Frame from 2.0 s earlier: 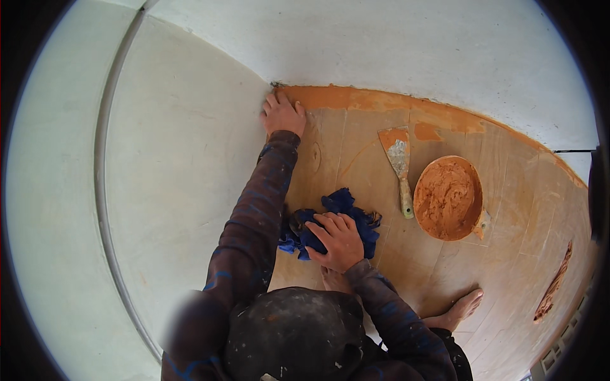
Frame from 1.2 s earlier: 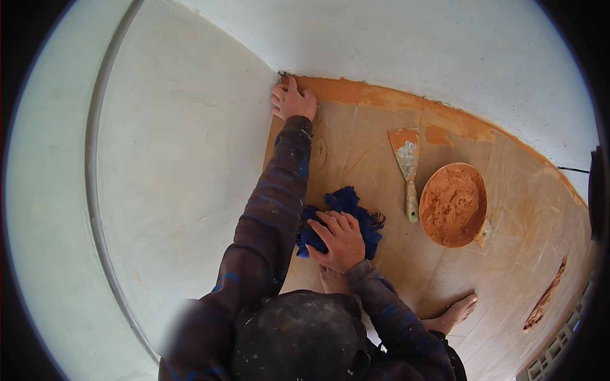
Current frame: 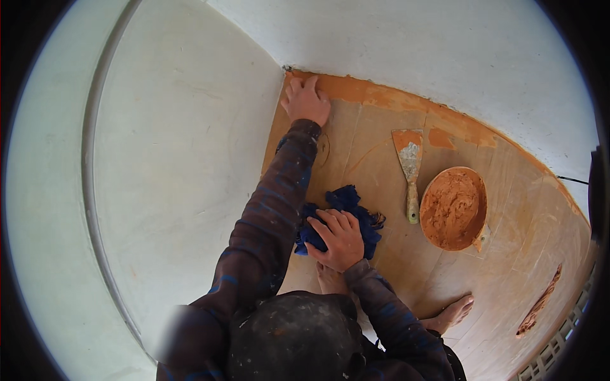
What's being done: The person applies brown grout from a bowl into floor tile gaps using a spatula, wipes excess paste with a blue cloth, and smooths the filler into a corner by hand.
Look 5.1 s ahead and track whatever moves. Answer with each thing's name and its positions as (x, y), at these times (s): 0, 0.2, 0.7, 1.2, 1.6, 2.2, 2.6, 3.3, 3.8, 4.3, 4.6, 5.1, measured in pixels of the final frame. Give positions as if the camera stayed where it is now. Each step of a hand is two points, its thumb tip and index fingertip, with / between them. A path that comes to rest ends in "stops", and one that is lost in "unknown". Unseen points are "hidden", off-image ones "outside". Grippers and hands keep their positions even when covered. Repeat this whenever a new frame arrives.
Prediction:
left hand: (318, 93)/(303, 77) (307, 86)/(291, 73) (307, 83)/(288, 72) (314, 90)/(298, 77) (309, 83)/(292, 75) (302, 86)/(291, 76) (296, 90)/(290, 81) (313, 92)/(303, 80) (345, 100)/(333, 83) (333, 104)/(322, 87) (352, 91)/(333, 76) (385, 107)/(368, 90)

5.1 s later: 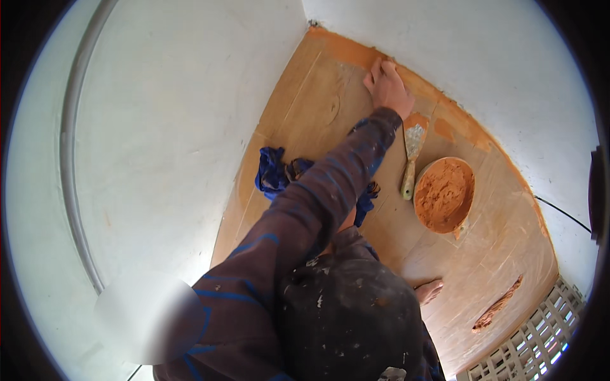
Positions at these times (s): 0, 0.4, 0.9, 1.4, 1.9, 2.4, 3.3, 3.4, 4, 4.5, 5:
left hand: (400, 87)/(389, 67) (379, 77)/(371, 59) (399, 87)/(393, 68) (356, 63)/(343, 44) (388, 79)/(380, 61) (396, 98)/(389, 72) (368, 74)/(359, 56) (351, 61)/(341, 45) (385, 82)/(379, 65) (412, 212)/(433, 202) (407, 218)/(416, 214)
right hand: (312, 199)/(318, 177) (310, 199)/(314, 178) (308, 201)/(314, 180) (305, 205)/(312, 179) (308, 201)/(312, 178) (307, 202)/(313, 178) (303, 206)/(309, 180) (301, 204)/(309, 179) (303, 206)/(313, 185) (349, 212)/(366, 195) (433, 278)/(428, 280)

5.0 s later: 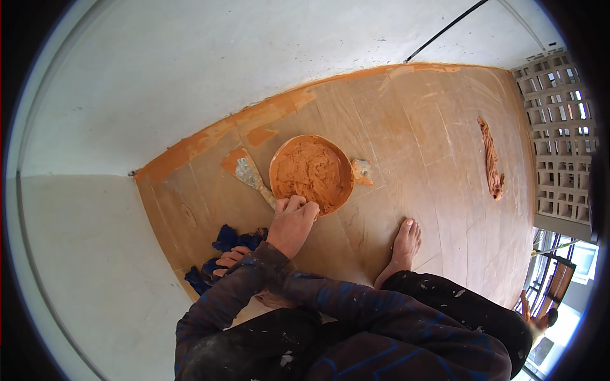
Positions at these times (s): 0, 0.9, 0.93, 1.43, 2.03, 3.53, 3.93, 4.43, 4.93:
left hand: (312, 219)/(313, 209) (179, 206)/(167, 198) (171, 206)/(160, 199) (162, 186)/(150, 182) (161, 181)/(147, 179) (165, 175)/(153, 177) (160, 181)/(148, 179) (161, 201)/(154, 194) (153, 196)/(149, 191)
right hand: (405, 218)/(408, 219) (235, 291)/(219, 272) (235, 291)/(219, 272) (237, 290)/(221, 273) (238, 289)/(223, 272) (241, 289)/(227, 272) (240, 287)/(224, 271) stops

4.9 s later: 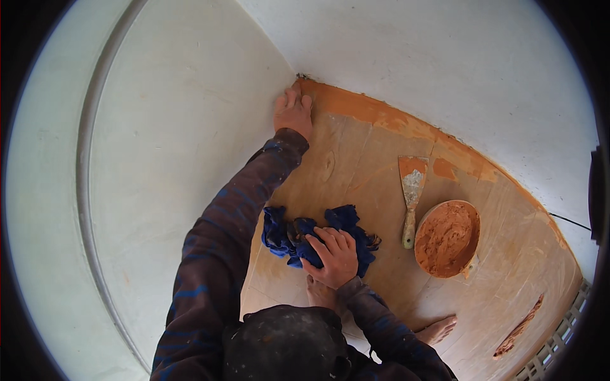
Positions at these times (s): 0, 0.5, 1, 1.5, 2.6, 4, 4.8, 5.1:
blue cloth: (318, 231) (318, 231) (318, 242) (311, 188) (295, 175) (300, 178) (295, 175) (295, 179)
left hand: (301, 111)/(301, 103) (292, 130)/(292, 124) (285, 176)/(285, 162) (260, 213)/(258, 204) (265, 211)/(259, 206) (257, 212)/(252, 206) (260, 210)/(256, 205) (264, 209)/(258, 203)
right hand: (307, 258)/(311, 236) (307, 258)/(311, 236) (313, 258)/(319, 241) (318, 119)/(327, 110) (295, 108)/(302, 97) (301, 90)/(305, 84) (297, 109)/(305, 99) (292, 122)/(299, 112)

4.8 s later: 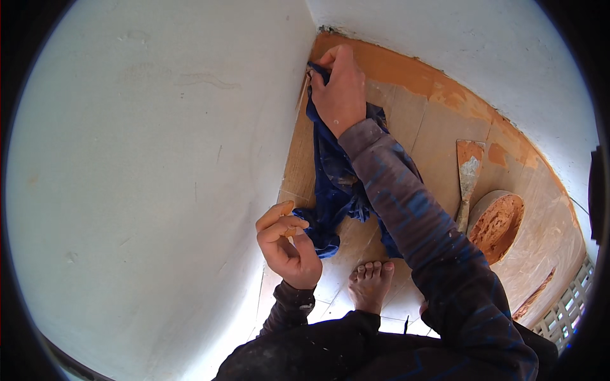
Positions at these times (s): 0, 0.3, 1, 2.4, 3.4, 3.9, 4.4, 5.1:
blue cloth: (336, 176) (337, 182) (352, 235) (368, 229) stops
spatula with pale green handle: (467, 189) (467, 189) (467, 189) (432, 207) (352, 137) (322, 116) (357, 153) (417, 178)
left hand: (295, 229)/(289, 224) (300, 228)/(292, 223) (318, 133)/(323, 108) (322, 192)/(318, 176) (299, 216)/(289, 200) (292, 231)/(282, 217) (329, 175)/(330, 161) (324, 102)/(321, 96)
right hand: (315, 75)/(328, 62) (311, 94)/(322, 80) (357, 202)/(370, 186) (432, 213)/(432, 182) (347, 132)/(349, 119) (318, 110)/(320, 103) (351, 152)/(353, 139) (413, 174)/(417, 164)

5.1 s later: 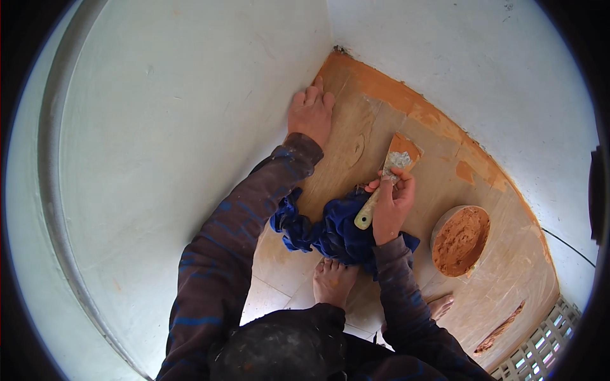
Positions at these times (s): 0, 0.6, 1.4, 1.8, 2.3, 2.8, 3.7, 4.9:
spatula with pale green handle: (389, 177) (393, 183) (410, 194) (408, 194) (427, 183) (421, 192) stops
left hand: (322, 108)/(321, 103) (293, 156)/(292, 148) (315, 97)/(318, 89) (284, 149)/(284, 145) (383, 221)/(407, 204) (432, 263)/(435, 258) (405, 232)/(417, 218) (258, 173)/(273, 141)
right hand: (387, 176)/(391, 168) (389, 179)/(394, 171) (400, 191)/(412, 181) (399, 191)/(412, 181) (408, 197)/(435, 178) (364, 237)/(370, 226) (365, 243)/(374, 233) (369, 245)/(376, 236)

